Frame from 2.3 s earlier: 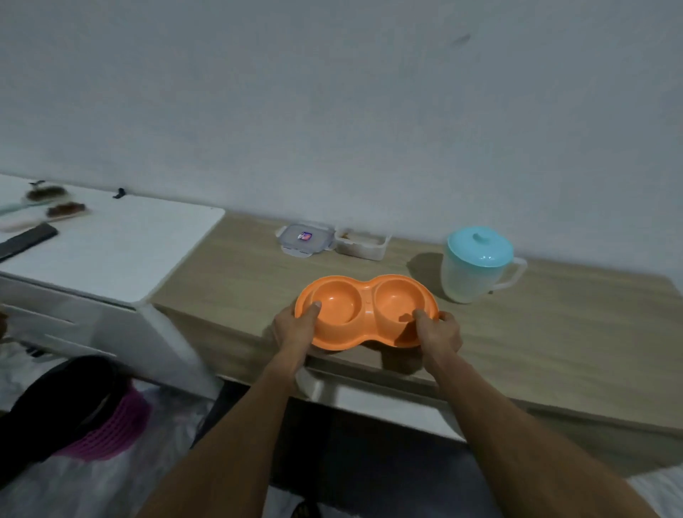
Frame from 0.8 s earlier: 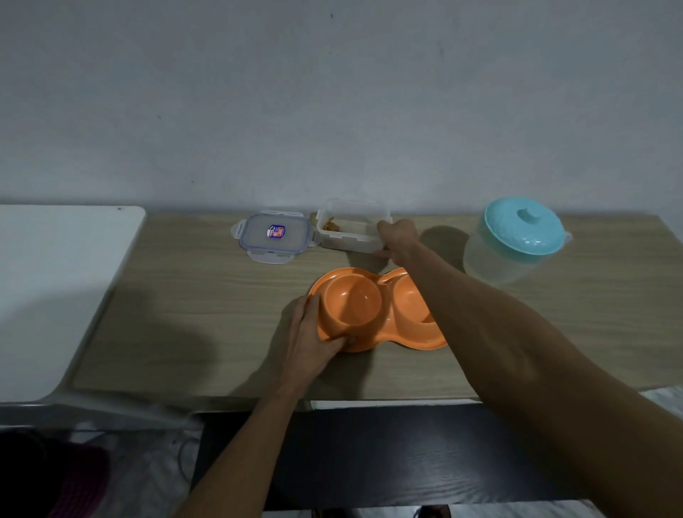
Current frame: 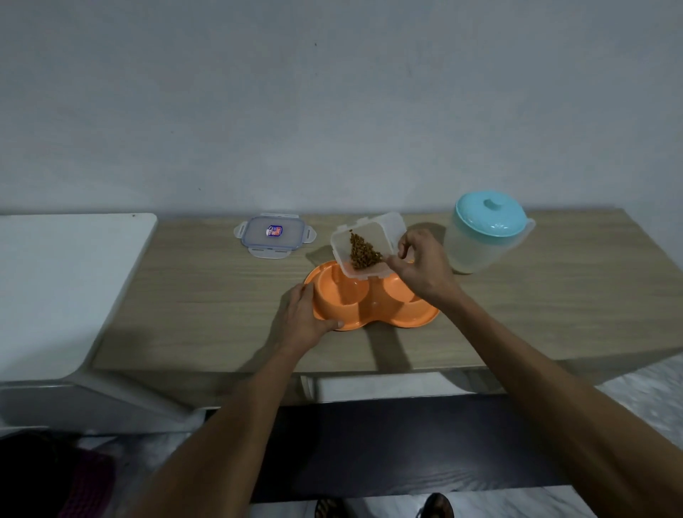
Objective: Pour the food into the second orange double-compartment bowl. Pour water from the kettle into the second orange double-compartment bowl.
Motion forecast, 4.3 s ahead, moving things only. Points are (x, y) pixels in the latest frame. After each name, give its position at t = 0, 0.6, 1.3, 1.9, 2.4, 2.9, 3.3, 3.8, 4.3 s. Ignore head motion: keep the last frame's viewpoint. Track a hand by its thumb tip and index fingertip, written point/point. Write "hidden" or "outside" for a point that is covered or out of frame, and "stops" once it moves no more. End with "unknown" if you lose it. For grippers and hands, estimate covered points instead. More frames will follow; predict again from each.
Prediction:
clear plastic food box: (368, 246) (350, 277) (357, 242) (356, 231) stops
left hand: (344, 324)/(314, 280) (343, 326)/(317, 283) (343, 324)/(314, 284) (343, 321)/(313, 280) (344, 322)/(310, 285) (409, 305)/(380, 266) stops
right hand: (388, 257)/(402, 256) (373, 300)/(379, 293) (378, 264)/(388, 255) (384, 230)/(386, 230) (399, 198)/(405, 196) (527, 179)/(520, 188) (530, 209)/(516, 223) (520, 206)/(519, 223) (497, 194)/(512, 217)

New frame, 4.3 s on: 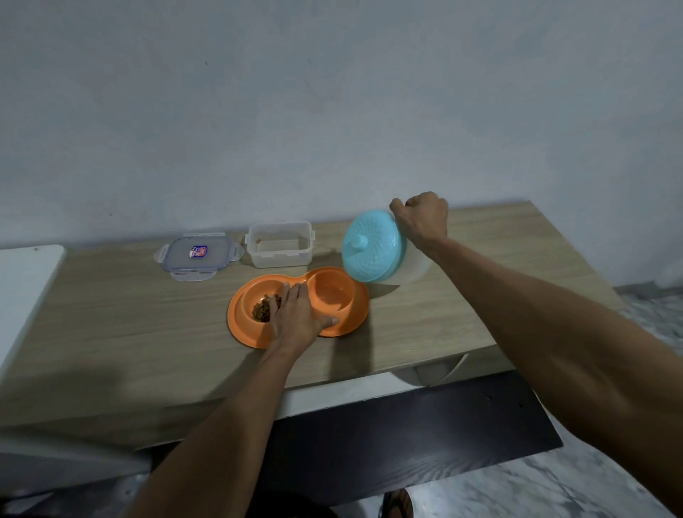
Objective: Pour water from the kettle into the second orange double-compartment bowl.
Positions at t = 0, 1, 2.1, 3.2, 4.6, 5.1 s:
plastic water pitcher with blue lid: (384, 248) (375, 259) (376, 253) (377, 251) (386, 226) (383, 226)
right hand: (400, 201)/(413, 222) (384, 208)/(394, 229) (385, 200)/(394, 221) (387, 201)/(395, 218) (416, 204)/(426, 211) (407, 215)/(412, 218)

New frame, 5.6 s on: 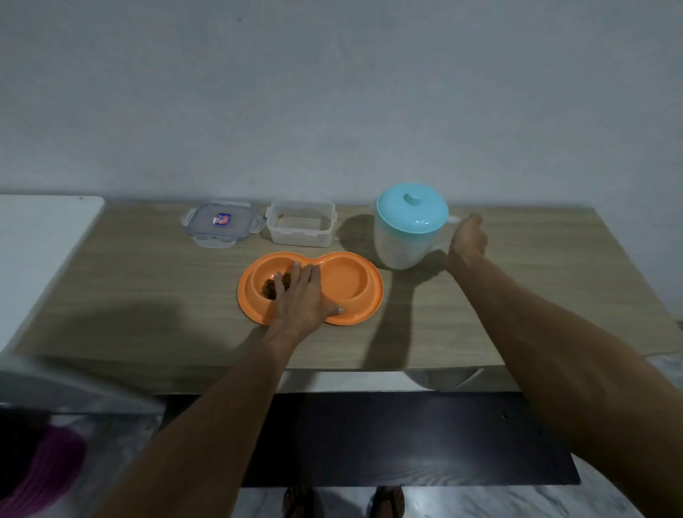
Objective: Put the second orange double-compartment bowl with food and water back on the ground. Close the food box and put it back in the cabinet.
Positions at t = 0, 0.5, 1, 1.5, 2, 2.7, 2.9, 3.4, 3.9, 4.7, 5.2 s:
orange double-compartment bowl: (311, 287) (307, 288) (317, 300) (460, 352) outside outside outside outside (642, 392) (614, 401) (630, 403)
left hand: (345, 306)/(315, 262) (263, 278)/(233, 284) (272, 296)/(258, 303) (411, 332)/(383, 334) (676, 420)/(617, 405) outside outside outside (618, 389)/(607, 396) (592, 404)/(589, 405) (641, 385)/(624, 390)
right hand: (472, 217)/(453, 229) (362, 273)/(388, 287) (367, 298)/(388, 308) (530, 365)/(543, 377) outside outside outside outside (669, 398)/(675, 400) (642, 407)/(642, 406) outside

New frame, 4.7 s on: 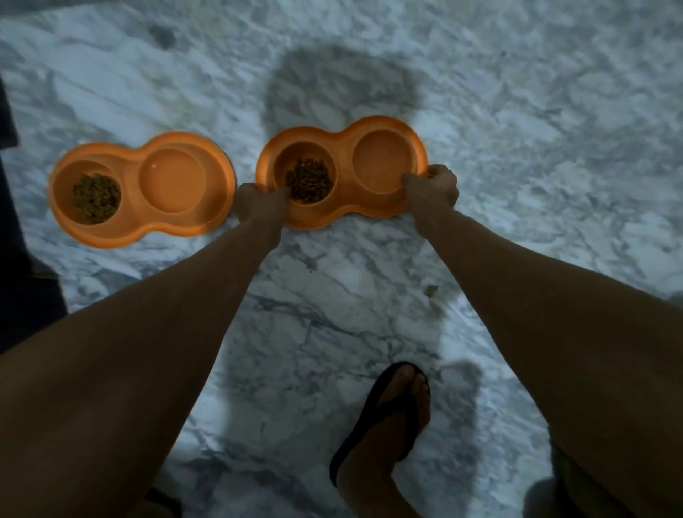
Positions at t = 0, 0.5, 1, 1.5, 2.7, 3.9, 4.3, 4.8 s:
left hand: (289, 191)/(280, 195) outside/(13, 130) unknown
right hand: (408, 175)/(419, 171) (411, 20)/(441, 32) unknown

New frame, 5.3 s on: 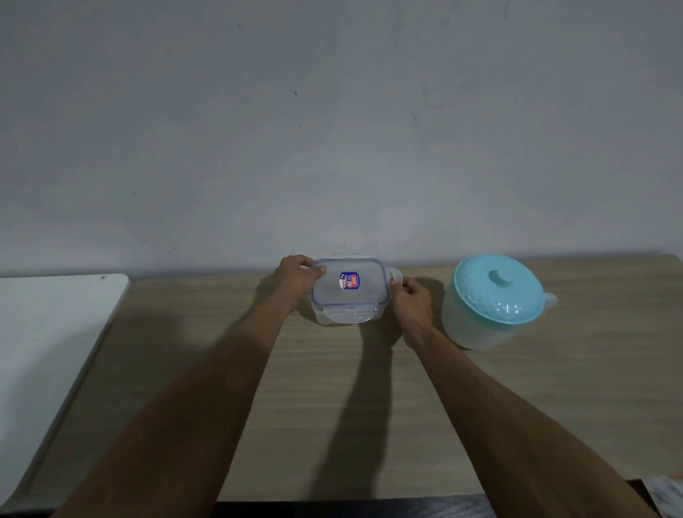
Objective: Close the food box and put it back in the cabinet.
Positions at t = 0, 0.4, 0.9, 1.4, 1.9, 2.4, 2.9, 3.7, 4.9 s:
clear plastic food box: (350, 299) (349, 301) (345, 301) (346, 300) (349, 300) (347, 296) (349, 301) outside (357, 439)
clear food box lid with blue rim and sticker: (350, 282) (348, 286) (344, 286) (344, 286) (349, 286) (347, 284) (348, 289) outside (356, 433)
left hand: (325, 269)/(316, 269) (324, 276)/(311, 276) (321, 286)/(309, 288) (322, 286)/(313, 288) (321, 285)/(304, 288) (321, 287)/(299, 293) (320, 290)/(316, 310) outside (335, 463)/(324, 450)
right hand: (395, 276)/(387, 285) (394, 279)/(395, 281) (346, 324)/(338, 255) (350, 322)/(333, 258) (352, 288)/(379, 286) (353, 281)/(368, 292) (356, 288)/(374, 295) outside (373, 430)/(386, 416)

